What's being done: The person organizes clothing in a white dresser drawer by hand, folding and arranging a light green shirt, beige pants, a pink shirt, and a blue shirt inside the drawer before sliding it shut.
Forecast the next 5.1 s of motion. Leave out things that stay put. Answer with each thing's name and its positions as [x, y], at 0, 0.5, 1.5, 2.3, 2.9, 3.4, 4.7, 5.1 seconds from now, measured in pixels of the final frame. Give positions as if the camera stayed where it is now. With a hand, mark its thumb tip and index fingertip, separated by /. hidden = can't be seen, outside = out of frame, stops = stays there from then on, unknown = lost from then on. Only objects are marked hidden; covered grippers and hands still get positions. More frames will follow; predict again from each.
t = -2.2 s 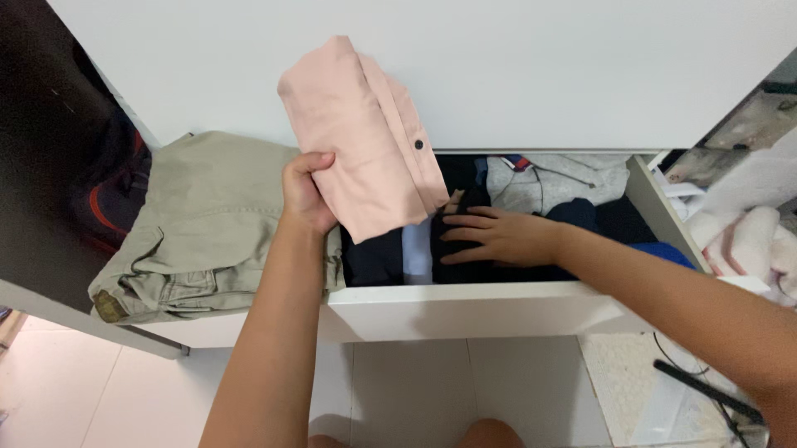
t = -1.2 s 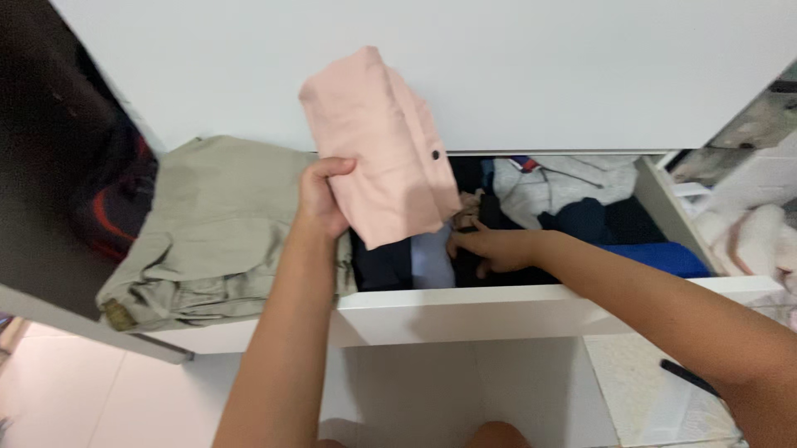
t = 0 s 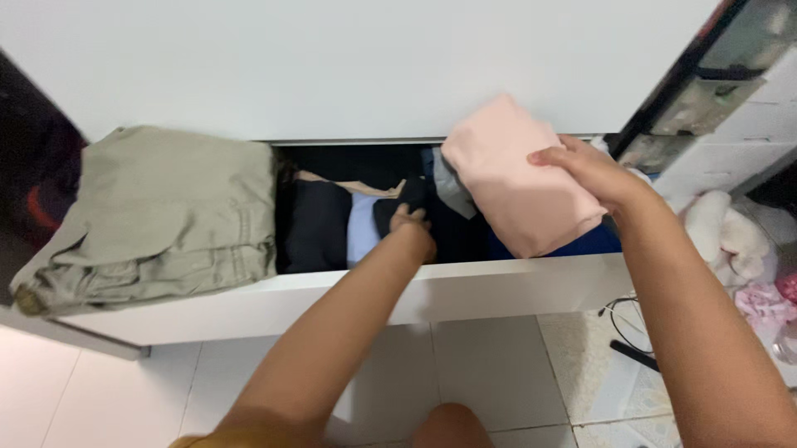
folded pink shirt: [521, 177] [543, 185] [618, 174] [577, 199] stops
rolled royal blue shirt: [583, 244] [583, 244] [478, 193] [573, 140] [479, 207] [441, 216] [431, 234] [434, 235]
rolled black garment: [396, 212] [376, 221] hidden hidden [395, 212] [391, 207] [401, 208] [400, 205]
left hand: [425, 265]/[430, 251] [420, 252]/[415, 224] [472, 190]/[467, 194] [500, 191]/[496, 192] [430, 252]/[430, 230] [422, 246]/[424, 224] [417, 256]/[415, 220] [418, 255]/[417, 223]
right hand: [534, 158]/[529, 149] [540, 157]/[548, 160] [633, 141]/[625, 160] [593, 93]/[557, 125] [482, 172]/[486, 199] [446, 191]/[464, 209] [420, 233]/[425, 250] [423, 225]/[424, 242]

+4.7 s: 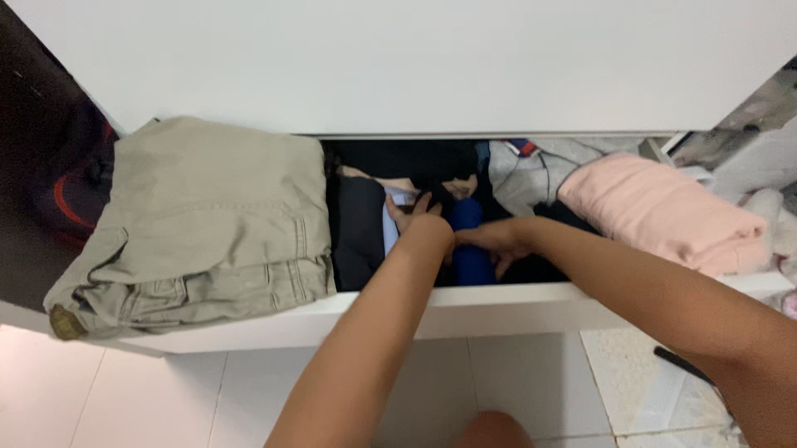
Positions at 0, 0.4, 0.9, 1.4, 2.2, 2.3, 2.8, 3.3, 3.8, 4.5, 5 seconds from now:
folded pink shirt: [664, 214] [664, 214] [664, 214] [664, 214] [664, 214] [664, 214] [664, 214] [664, 214] [664, 214] [650, 225] [568, 197]
rolled royal blue shirt: [471, 244] [469, 243] [480, 265] stops
rolled black garment: [438, 214] [437, 211] [445, 238] [443, 239] [444, 244] [445, 246] [444, 232] [446, 249] [452, 253] [446, 235] [446, 235]
left hand: [450, 264]/[446, 224] [452, 263]/[449, 227] [454, 269]/[412, 209] [415, 238]/[412, 200] [399, 240]/[423, 235] [405, 239]/[422, 239] [397, 238]/[419, 237] [398, 242]/[419, 234] [428, 225]/[425, 216] [505, 217]/[492, 217] [520, 165]/[523, 166]
right hand: [454, 240]/[456, 257] [456, 230]/[453, 247] [466, 263]/[479, 209] [421, 274]/[412, 217] [456, 287]/[433, 274] [445, 288]/[436, 279] [439, 282]/[444, 275] [432, 282]/[419, 233] [429, 232]/[421, 215] [627, 218]/[673, 173] [656, 103]/[624, 124]

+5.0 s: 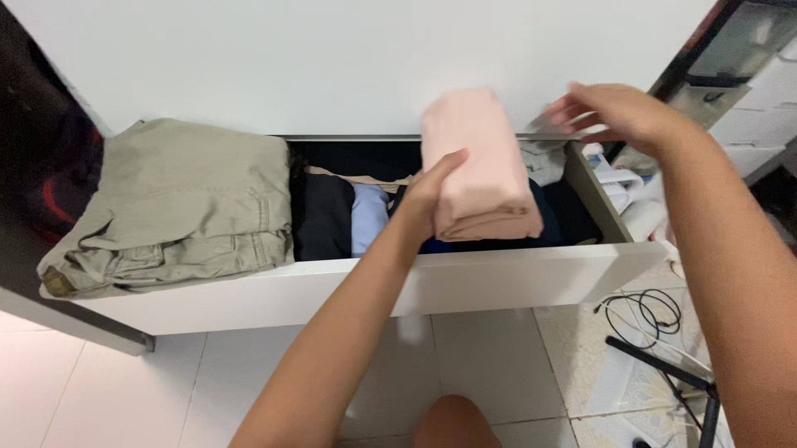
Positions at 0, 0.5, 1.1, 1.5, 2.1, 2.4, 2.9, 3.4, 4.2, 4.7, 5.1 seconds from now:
folded pink shirt: [479, 164] [430, 195] [479, 199] [485, 210] [476, 207] [499, 196] [499, 196] [499, 196] [499, 196] hidden hidden
beige cargo pants: [181, 209] [181, 209] [181, 209] [181, 209] [181, 209] [181, 209] [162, 217] [297, 166] [409, 204] [384, 196] [405, 197]
left hand: [461, 154]/[470, 158] [423, 182]/[425, 180] [468, 159]/[481, 157] [504, 234]/[496, 216] [400, 196]/[403, 189] [174, 157]/[124, 162] [133, 196]/[114, 221] [227, 126]/[176, 94] [427, 135]/[414, 158] [274, 86]/[289, 104] [230, 178]/[224, 180]
right hand: [571, 100]/[552, 120] [516, 214]/[521, 182] [535, 184]/[527, 161] [516, 195]/[503, 179] [460, 184]/[463, 154] [307, 192]/[304, 178] [259, 181]/[273, 177] [427, 121]/[397, 119] [463, 168]/[452, 171] [517, 160]/[500, 156] [580, 162]/[569, 166]

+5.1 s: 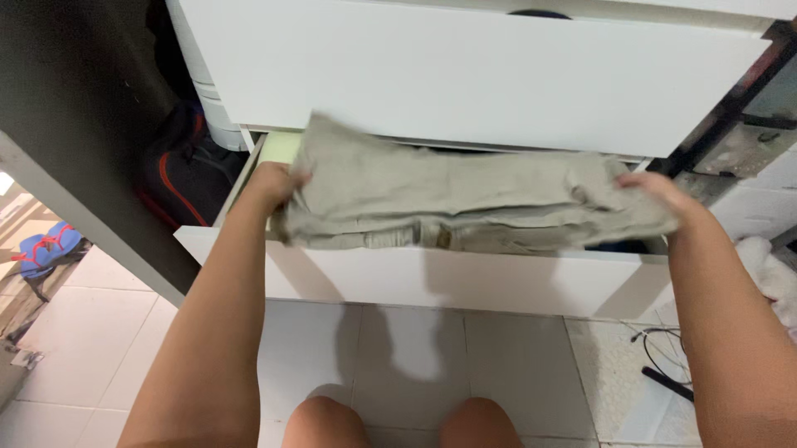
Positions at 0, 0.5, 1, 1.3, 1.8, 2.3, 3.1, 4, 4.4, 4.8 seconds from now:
beige cargo pants: [455, 197] [452, 206] [453, 205] [456, 214] [449, 194] [449, 212] [446, 229] [455, 237] [456, 240] [452, 235]
left hand: [308, 169]/[300, 172] [418, 258]/[444, 212] [435, 207]/[415, 208] [415, 192]/[399, 218] [318, 145]/[292, 158] [327, 203]/[297, 218] [324, 220]/[303, 186] [308, 236]/[318, 215] [283, 226]/[292, 218] [311, 247]/[317, 217]
right hand: [617, 186]/[606, 190] [559, 206]/[586, 198] [558, 192]/[574, 176] [569, 196]/[589, 194] [582, 178]/[597, 175] [571, 207]/[593, 219] [584, 216]/[601, 193] [577, 249]/[560, 230] [626, 249]/[575, 233] [561, 286]/[544, 237]

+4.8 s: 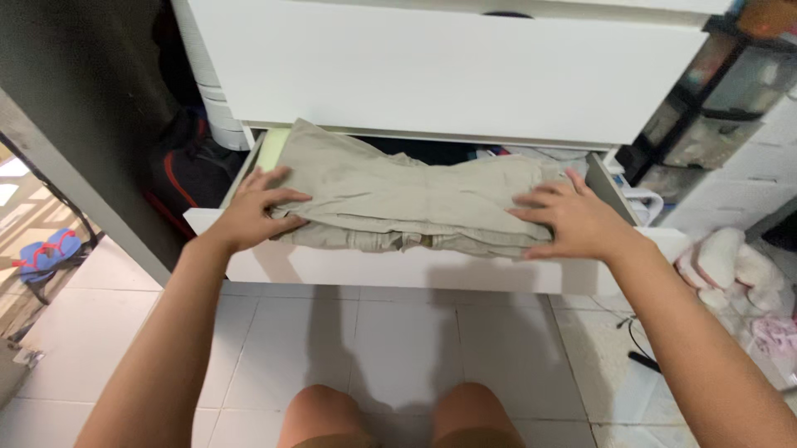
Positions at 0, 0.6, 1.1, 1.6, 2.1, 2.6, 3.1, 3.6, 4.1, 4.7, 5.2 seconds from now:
beige cargo pants: [421, 199] [420, 194] [427, 201] [427, 222] [422, 228] [433, 220] [367, 211] [365, 215] [361, 222] [365, 228] [361, 220]
left hand: [300, 227]/[305, 200] [269, 181]/[286, 184] [290, 192]/[268, 159] [377, 148]/[362, 132] [398, 179]/[396, 170] [405, 192]/[412, 188] [397, 188]/[395, 172] [376, 174]/[369, 155] [293, 162]/[286, 156] [341, 167]/[326, 172] [334, 165]/[324, 160]
right hand: [527, 253]/[512, 212] [559, 176]/[567, 197] [543, 192]/[574, 200] [491, 188]/[502, 160] [514, 187]/[560, 175] [548, 165]/[539, 178] [379, 136]/[372, 138] [413, 156]/[406, 166] [401, 151]/[402, 165] [400, 169]/[400, 182] [397, 156]/[393, 170]

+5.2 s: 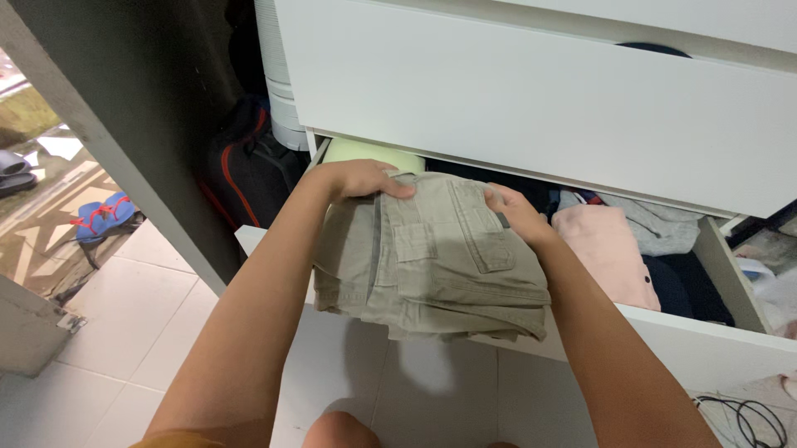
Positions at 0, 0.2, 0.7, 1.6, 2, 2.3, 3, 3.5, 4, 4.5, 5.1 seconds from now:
beige cargo pants: [428, 256] [424, 248] [415, 248] [409, 236] [406, 235] [408, 260] [420, 243] [412, 226] [405, 254] [405, 250] [429, 238]
left hand: [413, 195]/[397, 178] [404, 167]/[390, 175] [377, 163]/[359, 188] [357, 202]/[350, 200] [363, 192]/[356, 205] [373, 167]/[388, 198] [399, 148]/[416, 185] [372, 184]/[374, 184] [410, 166]/[394, 129] [411, 203]/[395, 175] [427, 191]/[405, 139]
right hand: [485, 189]/[473, 200] [486, 186]/[471, 205] [461, 224]/[455, 222] [493, 202]/[494, 186] [418, 289]/[419, 278] [386, 232]/[400, 215] [381, 283]/[388, 273] [458, 203]/[451, 177] [423, 224]/[424, 202] [443, 227]/[455, 210] [473, 224]/[481, 175]

